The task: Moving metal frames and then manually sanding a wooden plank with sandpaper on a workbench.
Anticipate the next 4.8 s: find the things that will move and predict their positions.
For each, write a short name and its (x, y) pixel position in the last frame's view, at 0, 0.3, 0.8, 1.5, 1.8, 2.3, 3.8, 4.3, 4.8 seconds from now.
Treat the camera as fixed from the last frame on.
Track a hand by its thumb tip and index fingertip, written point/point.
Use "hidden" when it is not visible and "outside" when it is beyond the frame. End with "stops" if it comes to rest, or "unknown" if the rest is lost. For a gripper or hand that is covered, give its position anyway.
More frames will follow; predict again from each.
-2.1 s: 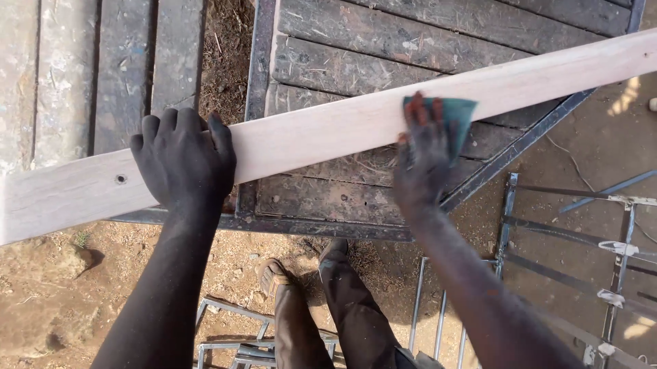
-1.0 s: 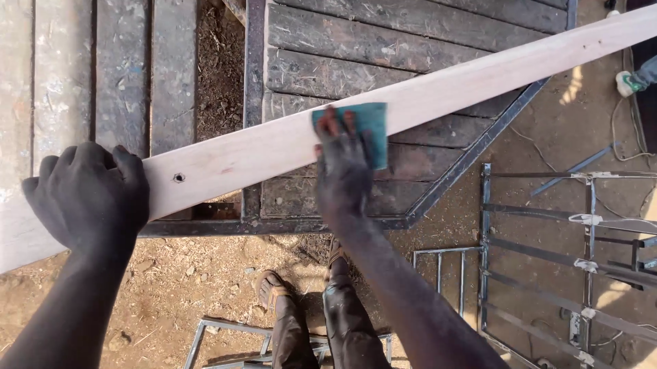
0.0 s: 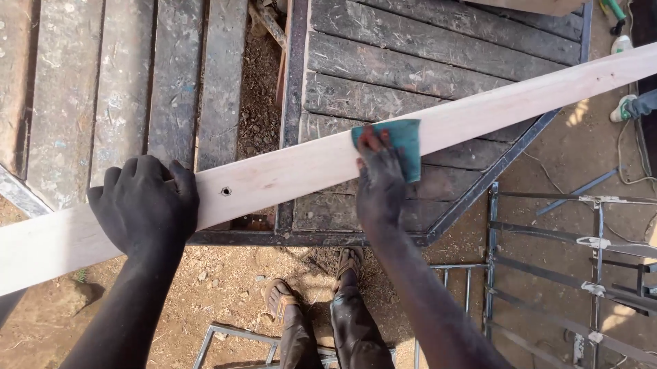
long pale wooden plank: (308, 167) (315, 162) (321, 164) (236, 183) (263, 174) (291, 170) (322, 161) (387, 143) (460, 129)
teal sandpaper sheet: (391, 147) (453, 125) (464, 139) (285, 165) (419, 139) (436, 141) (482, 128) (344, 158) (576, 89)
left hand: (175, 162)/(164, 177) (178, 160)/(167, 177) (179, 160)/(168, 176) (153, 145)/(152, 159) (149, 145)/(148, 157) (148, 145)/(144, 157) (152, 153)/(149, 161) (167, 156)/(160, 170) (349, 189)/(317, 154)
right hand: (366, 160)/(363, 136) (422, 142)/(419, 125) (428, 153)/(428, 136) (264, 185)/(258, 165) (380, 156)/(379, 140) (393, 153)/(393, 135) (461, 137)/(463, 119) (330, 196)/(320, 179) (548, 106)/(556, 84)

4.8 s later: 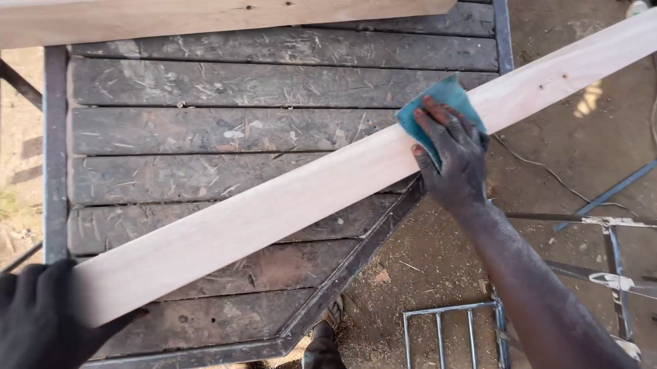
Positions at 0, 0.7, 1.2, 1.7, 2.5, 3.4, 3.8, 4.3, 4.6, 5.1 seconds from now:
long pale wooden plank: (334, 180) (223, 186) (209, 206) (202, 216) (194, 220) (169, 232) (198, 214) (172, 226) (176, 222) (189, 220)
teal sandpaper sheet: (441, 116) (345, 143) (328, 154) (18, 333) (289, 169) (62, 254) (135, 232) (63, 260) (265, 176) (227, 199)
left hand: (136, 306)/(77, 269) (237, 231)/(187, 150) outside outside outside outside outside outside outside outside
right hand: (411, 144)/(414, 112) (309, 168)/(322, 130) (327, 175)/(315, 135) outside (268, 193)/(285, 157) (47, 297)/(22, 271) (112, 265)/(104, 236) (35, 307)/(26, 280) (249, 205)/(251, 185) (215, 234)/(217, 203)

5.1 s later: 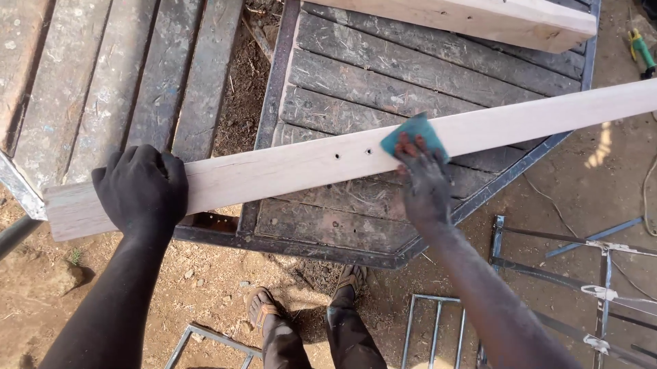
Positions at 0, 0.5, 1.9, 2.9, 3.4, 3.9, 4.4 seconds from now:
long pale wooden plank: (364, 153) (359, 150) (355, 183) (357, 191) (350, 191) (346, 197) (337, 201)
teal sandpaper sheet: (415, 141) (481, 132) (200, 250) (137, 262) (186, 243) (202, 241) (264, 222)
left hand: (163, 155)/(162, 170) (37, 175)/(53, 207) (110, 228)/(139, 225) (136, 260)/(161, 255) (130, 241)/(177, 246) (121, 248)/(159, 255) (118, 253)/(157, 251)
right hand: (399, 164)/(399, 144) (458, 149)/(466, 121) (192, 288)/(169, 267) (114, 303)/(96, 283) (160, 277)/(151, 253) (182, 274)/(167, 256) (250, 243)/(245, 222)

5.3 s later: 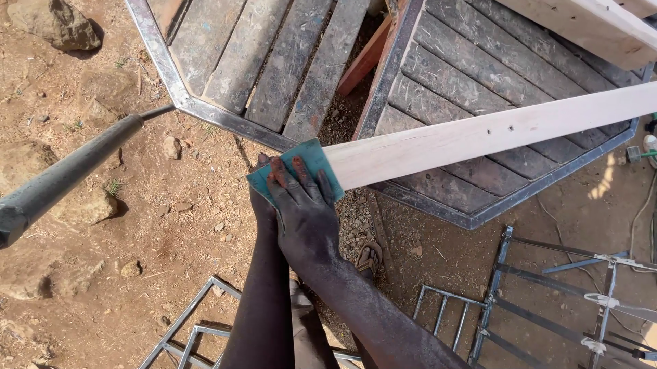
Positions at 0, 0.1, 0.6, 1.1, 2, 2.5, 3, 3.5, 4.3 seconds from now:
long pale wooden plank: (477, 136) (486, 139) (496, 133) (497, 134) (487, 122) (500, 113) (483, 116) (485, 117) (556, 96)
teal sandpaper sheet: (298, 174) (299, 174) (366, 180) (326, 199) (541, 133) (459, 131) (390, 134) (532, 102) (522, 183)
left hand: (259, 155)/(279, 163) (259, 152)/(284, 161) (276, 141)/(269, 161) (271, 147)/(279, 166) (269, 99)/(257, 109) (289, 69)/(272, 81) (267, 76)/(253, 91) (365, 83)/(341, 71) (539, 103)/(503, 92)
right hand: (271, 203)/(266, 178) (277, 206)/(257, 186) (347, 212)/(336, 183) (313, 237)/(294, 204) (522, 142)/(522, 121) (435, 154)/(437, 126) (374, 164)/(365, 142) (502, 113)/(513, 89) (523, 208)/(546, 190)

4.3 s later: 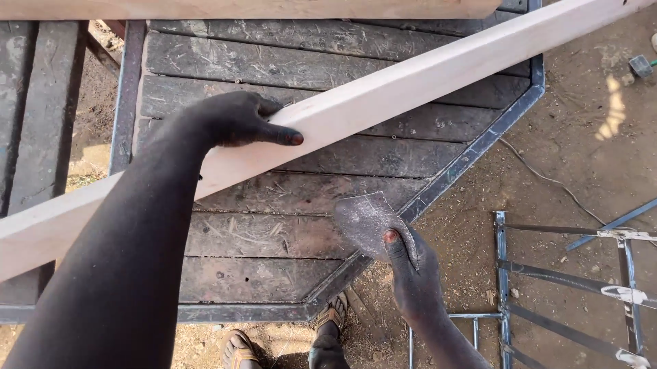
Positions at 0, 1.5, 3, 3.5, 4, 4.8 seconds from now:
long pale wooden plank: (344, 111) (293, 114) (249, 127) (280, 120) (303, 109) (190, 152)
teal sandpaper sheet: (374, 224) (189, 144) (404, 61) (373, 61) (250, 122) (346, 83)
left hand: (302, 140)/(288, 127) (96, 144)/(96, 167) (82, 144)/(92, 161) (76, 151)/(82, 171) (75, 143)/(82, 166) (67, 137)/(82, 152)
right hand: (394, 253)/(394, 233) (191, 187)/(139, 156) (384, 77)/(384, 57) (354, 93)/(351, 71) (257, 152)/(219, 137) (306, 104)/(321, 62)

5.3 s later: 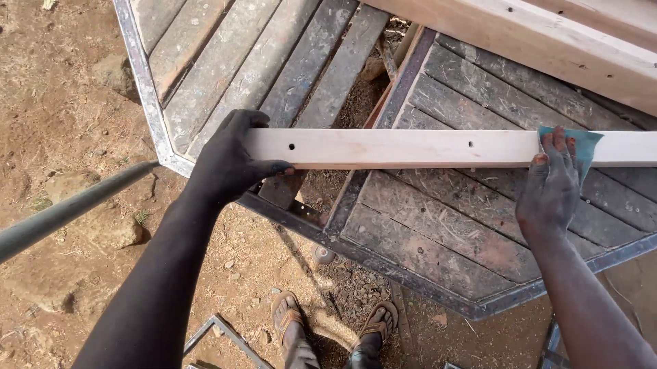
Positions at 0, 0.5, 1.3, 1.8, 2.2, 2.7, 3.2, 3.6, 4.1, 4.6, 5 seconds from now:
long pale wooden plank: (472, 149) (463, 144) (441, 139) (412, 141) (431, 143) (426, 141) (433, 139) (387, 136) (429, 132) (437, 134) (464, 129)
teal sandpaper sheet: (572, 151) (321, 143) (458, 127) (446, 141) (440, 142) (462, 164) (349, 150) (311, 129) (321, 136) (269, 121) (436, 148)
left hand: (286, 170)/(265, 123) (263, 170)/(244, 135) (269, 171)/(246, 137) (271, 166)/(243, 136) (265, 172)/(244, 135) (269, 170)/(250, 132) (262, 165)/(248, 132) (259, 160)/(240, 130) (261, 161)/(249, 128) (248, 161)/(242, 139) (256, 160)/(247, 130)
right hand: (543, 153)/(547, 133) (286, 176)/(285, 145) (447, 160)/(456, 146) (423, 221)/(425, 131) (390, 166)/(395, 130) (422, 159)/(429, 135) (311, 164)/(311, 137) (286, 157)/(284, 134) (285, 156)/(284, 134) (229, 150)/(219, 134) (406, 162)/(408, 143)

